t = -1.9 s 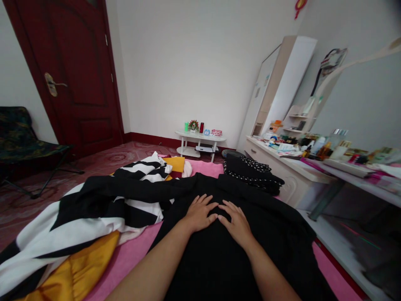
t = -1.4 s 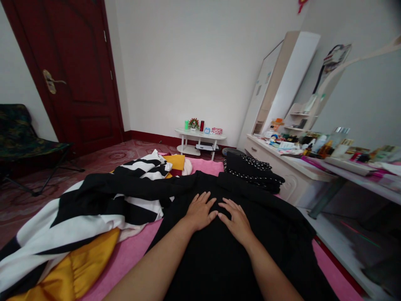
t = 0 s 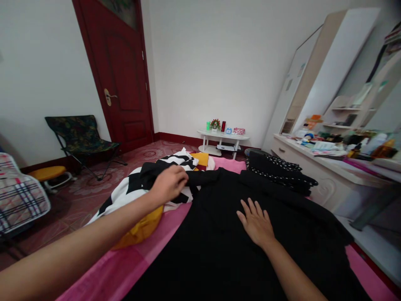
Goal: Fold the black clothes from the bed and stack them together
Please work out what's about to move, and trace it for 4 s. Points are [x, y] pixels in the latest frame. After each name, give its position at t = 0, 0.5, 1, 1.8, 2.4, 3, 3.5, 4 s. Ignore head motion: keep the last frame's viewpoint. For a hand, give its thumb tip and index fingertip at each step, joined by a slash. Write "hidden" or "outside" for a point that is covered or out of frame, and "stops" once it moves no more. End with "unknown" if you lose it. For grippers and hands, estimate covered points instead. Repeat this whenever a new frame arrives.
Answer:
plain black long-sleeved top: [241, 232] [242, 234] [245, 239] [243, 249] [245, 249] [259, 256] [278, 262] [273, 251]
left hand: [184, 182]/[188, 181] [161, 180]/[159, 177] [172, 151]/[166, 153] [219, 205]/[218, 202] [162, 256]/[160, 241] [187, 271]/[181, 266] outside [262, 283]/[258, 283]

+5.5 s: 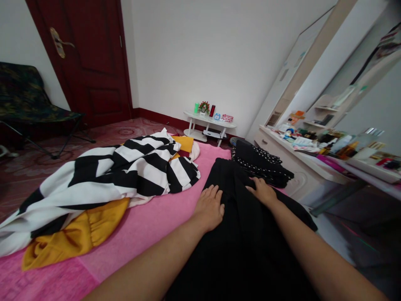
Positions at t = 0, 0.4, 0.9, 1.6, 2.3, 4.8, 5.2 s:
plain black long-sleeved top: [243, 226] [244, 228] [242, 225] [241, 223] [238, 243] [252, 288] [254, 277]
left hand: [223, 205]/[222, 191] [224, 205]/[223, 191] [231, 213]/[226, 197] [223, 204]/[230, 206] [222, 202]/[228, 196] [210, 194]/[215, 194] [213, 202]/[217, 196]
right hand: [249, 185]/[251, 179] [283, 193]/[285, 190] [230, 171]/[237, 169] [239, 178]/[240, 174] [221, 184]/[222, 176] [236, 288]/[224, 274] outside

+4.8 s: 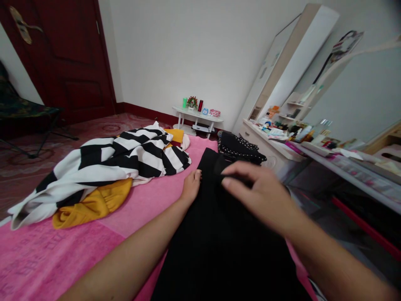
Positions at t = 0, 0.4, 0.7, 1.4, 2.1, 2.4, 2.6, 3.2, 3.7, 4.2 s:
plain black long-sleeved top: [227, 217] [228, 212] [228, 213] [226, 208] [222, 213] stops
left hand: [199, 171]/[204, 172] [202, 178]/[205, 174] [202, 178]/[207, 174] [211, 160]/[212, 147] [222, 170]/[220, 165] [219, 169]/[215, 161] [217, 172]/[213, 165] [214, 184]/[211, 173] [212, 184]/[211, 174] [211, 186]/[218, 179]
right hand: [213, 201]/[207, 199] [180, 270]/[181, 256] [213, 191]/[213, 180] [211, 192]/[213, 178] [210, 192]/[211, 181] unknown

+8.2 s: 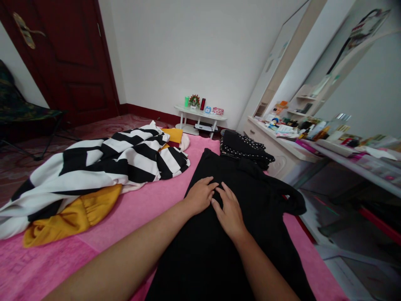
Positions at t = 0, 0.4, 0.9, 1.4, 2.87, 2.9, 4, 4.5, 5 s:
right hand: [215, 199]/[215, 188] [215, 200]/[215, 188] [215, 199]/[215, 187] [215, 199]/[215, 188] [215, 199]/[215, 188] [215, 199]/[215, 188] [215, 200]/[215, 188] [269, 184]/[266, 181] [294, 174]/[293, 174]

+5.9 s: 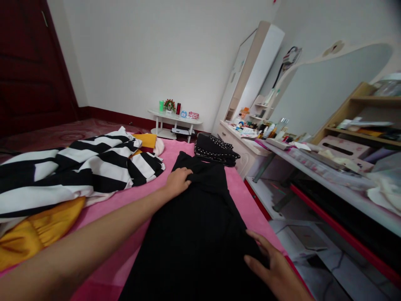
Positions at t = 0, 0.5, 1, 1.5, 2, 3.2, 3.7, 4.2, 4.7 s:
plain black long-sleeved top: [199, 221] [189, 221] [186, 213] [186, 207] [186, 207] [181, 260] [183, 255] [182, 261] [184, 248]
left hand: [189, 179]/[194, 175] [181, 150]/[181, 149] [193, 184]/[195, 173] [197, 193]/[198, 179] [196, 193]/[198, 180] [190, 232]/[196, 230] [201, 214]/[207, 202] [196, 215]/[206, 206] [196, 217]/[205, 211]
right hand: [247, 255]/[245, 230] outside/[195, 254] [215, 187]/[214, 186] [196, 168]/[199, 163] [197, 175]/[202, 170] outside [230, 293]/[218, 291] outside [224, 226]/[222, 227]

